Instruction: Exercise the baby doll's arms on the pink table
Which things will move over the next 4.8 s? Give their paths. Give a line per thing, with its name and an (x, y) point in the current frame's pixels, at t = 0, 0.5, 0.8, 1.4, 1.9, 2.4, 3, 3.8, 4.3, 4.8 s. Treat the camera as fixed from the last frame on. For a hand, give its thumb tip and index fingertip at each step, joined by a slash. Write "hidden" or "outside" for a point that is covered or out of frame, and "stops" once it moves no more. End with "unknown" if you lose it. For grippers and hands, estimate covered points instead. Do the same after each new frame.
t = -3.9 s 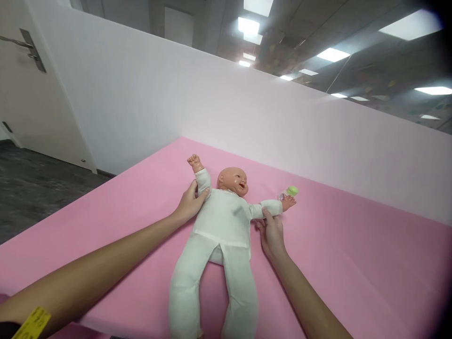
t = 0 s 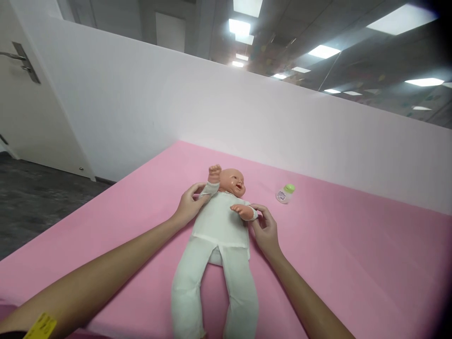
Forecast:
right hand: (251, 215)/(251, 207) (262, 207)/(261, 203) (253, 213)/(253, 207) (250, 218)/(247, 208) (261, 206)/(260, 206) (253, 213)/(254, 203) (252, 221)/(246, 210) (255, 220)/(247, 210) (250, 216)/(249, 207) (262, 208)/(270, 197)

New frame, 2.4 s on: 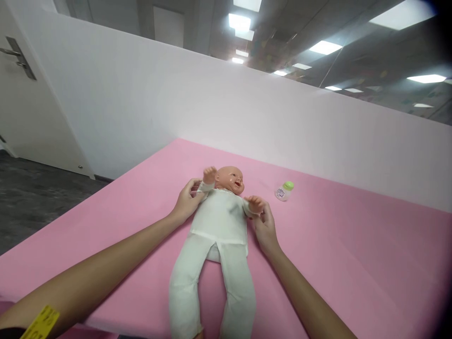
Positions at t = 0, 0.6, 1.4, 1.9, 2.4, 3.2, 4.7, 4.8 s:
right hand: (252, 210)/(253, 200) (251, 219)/(245, 208) (253, 218)/(245, 207) (249, 213)/(248, 204) (261, 205)/(268, 194) (261, 204)/(264, 200) (248, 215)/(245, 207) (248, 215)/(245, 206)

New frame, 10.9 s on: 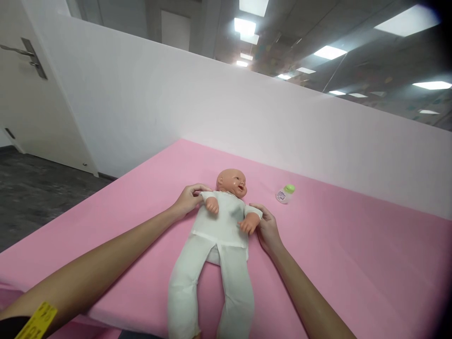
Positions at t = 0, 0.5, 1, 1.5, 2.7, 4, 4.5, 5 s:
right hand: (251, 214)/(252, 206) (259, 204)/(257, 210) (261, 205)/(259, 204) (262, 203)/(261, 203) (260, 205)/(258, 203) (257, 207)/(258, 207) (257, 207)/(259, 205) (260, 205)/(259, 203)

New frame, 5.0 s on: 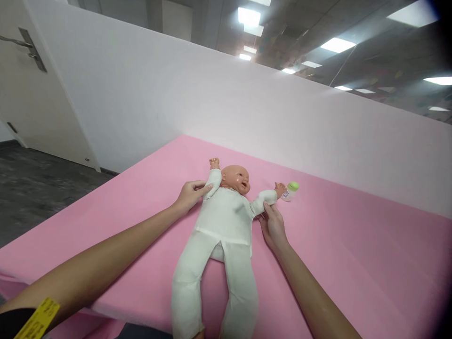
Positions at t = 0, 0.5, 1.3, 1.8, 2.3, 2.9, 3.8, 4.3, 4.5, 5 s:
right hand: (264, 202)/(263, 200) (263, 201)/(260, 203) (264, 201)/(259, 204) (264, 202)/(259, 203) (264, 201)/(259, 203) (259, 208)/(260, 201) (258, 209)/(260, 203) (262, 203)/(260, 202) (258, 208)/(259, 202) (264, 202)/(261, 200)

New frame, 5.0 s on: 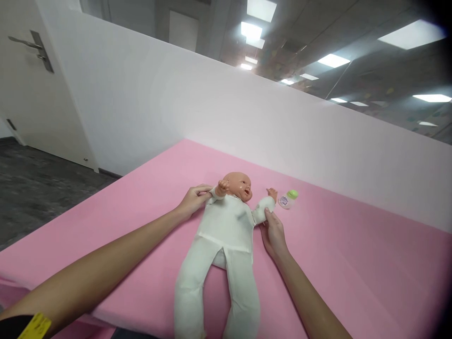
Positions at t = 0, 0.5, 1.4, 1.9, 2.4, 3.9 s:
baby doll in white outfit: (225, 235) (226, 236) (225, 235) (225, 235) (224, 235) (230, 210)
left hand: (214, 194)/(219, 190) (217, 193)/(218, 190) (218, 192)/(219, 188) (217, 191)/(217, 187) (212, 187)/(209, 183) (190, 275)/(208, 245)
right hand: (265, 208)/(262, 207) (261, 212)/(262, 210) (261, 211)/(260, 205) (264, 208)/(261, 206) (266, 206)/(264, 207) (277, 201)/(277, 204)

